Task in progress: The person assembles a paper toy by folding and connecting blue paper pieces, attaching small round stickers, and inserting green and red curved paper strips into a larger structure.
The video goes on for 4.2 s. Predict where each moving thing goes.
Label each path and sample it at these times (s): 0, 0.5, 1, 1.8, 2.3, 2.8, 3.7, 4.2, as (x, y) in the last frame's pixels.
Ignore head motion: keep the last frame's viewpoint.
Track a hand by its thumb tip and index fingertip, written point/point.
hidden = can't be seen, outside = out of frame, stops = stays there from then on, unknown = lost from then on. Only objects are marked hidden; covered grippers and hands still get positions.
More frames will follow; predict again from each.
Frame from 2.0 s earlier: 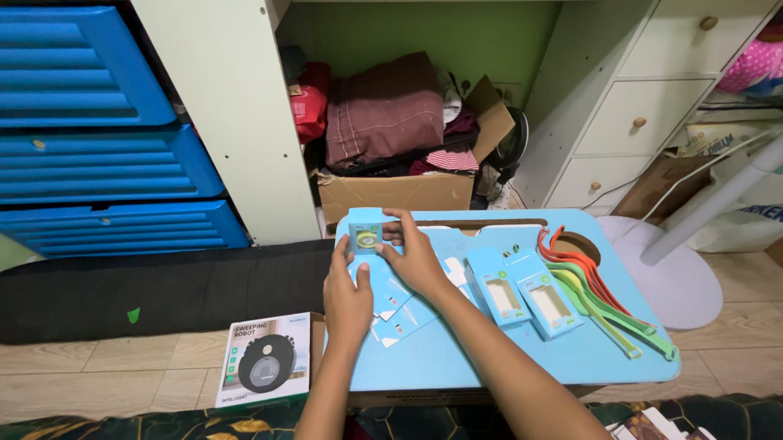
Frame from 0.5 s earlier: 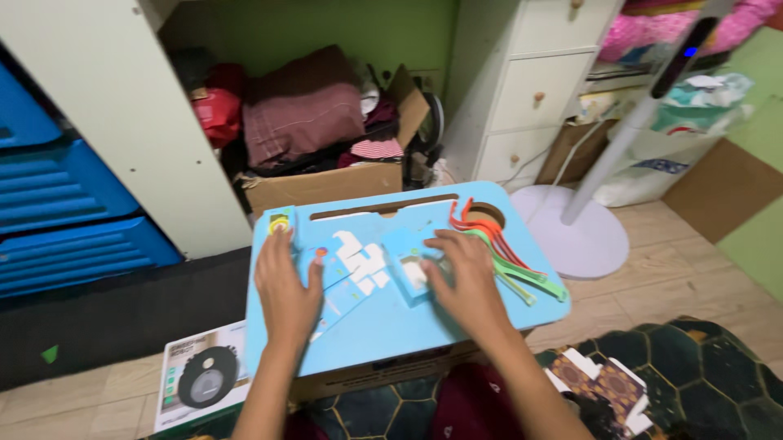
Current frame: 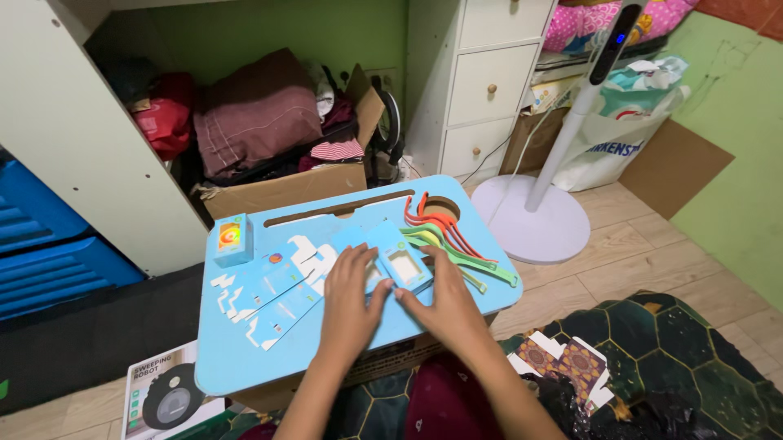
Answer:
yellow watch band with red face: (448, 254) (448, 254) (441, 214) (334, 280) (327, 289) (323, 296) (317, 283) (318, 277)
left hand: (391, 282)/(374, 251) (404, 290)/(394, 260) (417, 286)/(411, 259) (298, 256)/(313, 244) (305, 259)/(301, 237) (312, 262)/(308, 242) (317, 253)/(311, 241) (328, 256)/(318, 235)
right hand: (398, 293)/(426, 250) (453, 265)/(464, 261) (444, 247)/(455, 251) (366, 241)/(354, 230) (336, 250)/(329, 247) (333, 251)/(321, 236) (329, 250)/(323, 233) (330, 241)/(324, 235)

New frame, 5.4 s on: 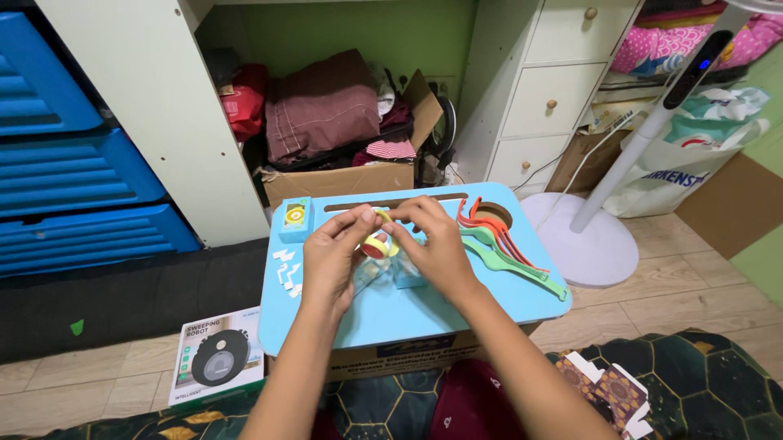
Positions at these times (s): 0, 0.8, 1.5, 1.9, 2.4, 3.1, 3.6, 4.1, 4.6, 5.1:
light blue window box: (407, 271) (407, 271) (407, 271) (407, 271) (421, 259) (402, 262) (398, 266) (397, 268) (395, 271) (398, 264)
yellow watch band with red face: (376, 246) (399, 235) (406, 233) (419, 229) (445, 219) (434, 208) (415, 226) (408, 228) (406, 230) (414, 229)
left hand: (366, 215)/(370, 210) (378, 218)/(383, 215) (407, 250)/(398, 216) (422, 253)/(386, 216) (447, 284)/(383, 221) (417, 306)/(387, 220) (415, 306)/(387, 228) (413, 306)/(385, 228) (411, 306)/(385, 232) (415, 290)/(388, 232)
right hand: (386, 228)/(388, 214) (398, 238)/(395, 232) (423, 214)/(399, 216) (432, 218)/(421, 218) (459, 210)/(453, 211) (447, 201)/(436, 201) (422, 219)/(419, 215) (414, 219)/(416, 218) (414, 217)/(414, 224) (415, 239)/(422, 225)

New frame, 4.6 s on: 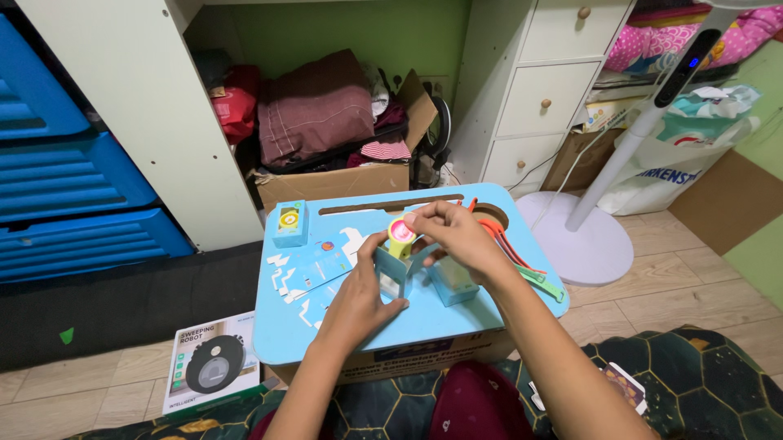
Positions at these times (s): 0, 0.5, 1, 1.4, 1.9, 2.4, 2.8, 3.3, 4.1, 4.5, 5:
light blue window box: (391, 274) (394, 267) (399, 265) (399, 268) (404, 272) (406, 274) (404, 273) (413, 261) (414, 266) stops
yellow watch band with red face: (401, 232) (410, 231) (408, 244) (397, 274) (402, 280) (403, 282) (404, 285) (401, 264) (404, 270) (405, 271) (409, 274)
left hand: (408, 308)/(380, 235) (412, 292)/(384, 235) (425, 275)/(392, 237) (428, 277)/(389, 239) (430, 279)/(395, 247) (432, 282)/(397, 245) (433, 292)/(391, 247) (423, 285)/(397, 247) (428, 291)/(399, 254) stops
right hand: (410, 219)/(410, 226) (411, 241)/(417, 227) (409, 255)/(418, 241) (405, 252)/(408, 244) (414, 259)/(417, 252) (413, 263)/(411, 252) (415, 252)/(410, 256) (444, 260)/(433, 254) (443, 267)/(433, 261) (440, 270)/(424, 259) (440, 267)/(433, 259)

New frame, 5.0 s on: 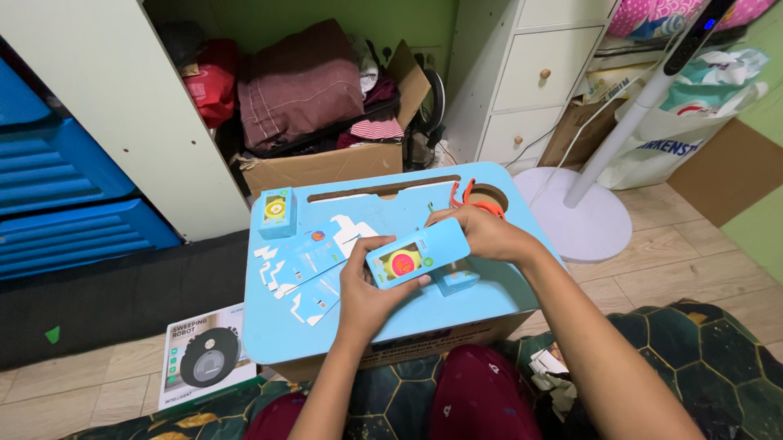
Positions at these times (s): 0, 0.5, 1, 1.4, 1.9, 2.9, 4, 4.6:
light blue window box: (410, 258) (407, 258) (390, 246) (392, 226) (400, 251) (400, 257) stops
yellow watch band with red face: (403, 263) (396, 263) (382, 254) (390, 235) (404, 262) (403, 268) stops
left hand: (426, 281)/(395, 243) (424, 279)/(390, 245) (414, 263)/(371, 244) (422, 262)/(370, 220) (411, 263)/(392, 218) (396, 251)/(389, 248) (399, 250)/(389, 239) (400, 248)/(390, 235)
right hand: (435, 254)/(427, 245) (432, 253)/(428, 247) (429, 226)/(411, 215) (410, 214)/(405, 197) (417, 238)/(404, 224) (410, 246)/(413, 243) (407, 254)/(410, 239) (406, 248)/(407, 233)

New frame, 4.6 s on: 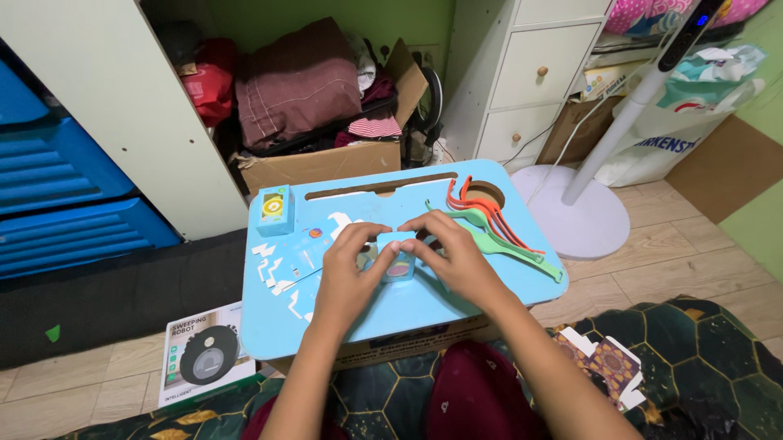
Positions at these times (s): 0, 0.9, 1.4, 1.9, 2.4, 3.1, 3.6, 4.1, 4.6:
light blue window box: (396, 257) (394, 257) (392, 258) (390, 261) (387, 265) (367, 259) (345, 257) (334, 257) (349, 245)
yellow watch band with red face: (398, 268) (395, 265) (395, 265) (393, 271) (390, 275) (370, 258) (347, 258) (336, 260) (351, 247)
left hand: (396, 245)/(387, 232) (381, 231)/(387, 230) (379, 232)/(387, 233) (388, 261)/(381, 235) (379, 260)/(375, 235) (352, 240)/(345, 218) (331, 238)/(325, 226) (329, 233)/(326, 231) (352, 256)/(346, 237)
right hand: (403, 245)/(403, 231) (401, 246)/(400, 228) (403, 254)/(399, 229) (398, 257)/(395, 235) (392, 258)/(391, 231) (373, 230)/(366, 218) (347, 235)/(347, 215) (348, 249)/(349, 223) (368, 241)/(370, 221)

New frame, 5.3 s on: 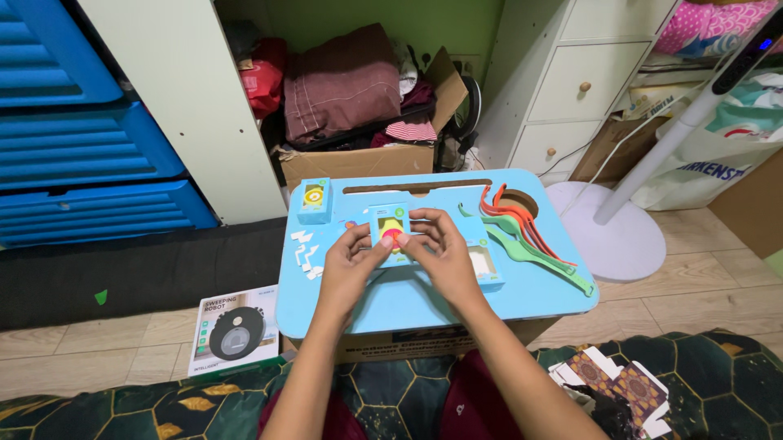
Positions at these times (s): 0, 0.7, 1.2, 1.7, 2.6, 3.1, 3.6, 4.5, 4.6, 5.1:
light blue window box: (391, 233) (370, 184) (344, 188) stops
light blue window box: (482, 260) (482, 260) (482, 260) (482, 260) (462, 265) (451, 250) (455, 252) (452, 268) stops
yellow watch band with red face: (393, 236) (370, 183) (343, 186) stops
green watch band: (520, 252) (520, 252) (520, 252) (520, 252) (520, 252) (508, 247) (498, 212) (435, 248) (437, 253) (430, 260)
left hand: (387, 240)/(383, 226) (318, 219)/(284, 191) (330, 228)/(305, 198) (331, 233)/(306, 198) (456, 249)/(443, 221) (471, 263)/(441, 217) (468, 265)/(450, 225) (381, 217)/(392, 213) (394, 221)/(397, 207) (415, 226)/(415, 213)
right hand: (400, 241)/(410, 216) (376, 198)/(395, 172) (346, 196)/(362, 178) (365, 191)/(370, 184) (469, 257)/(481, 238) (491, 246)/(503, 235) (511, 183)/(501, 194) (458, 210)/(449, 198) (453, 216)/(442, 204) (438, 230)/(430, 218)

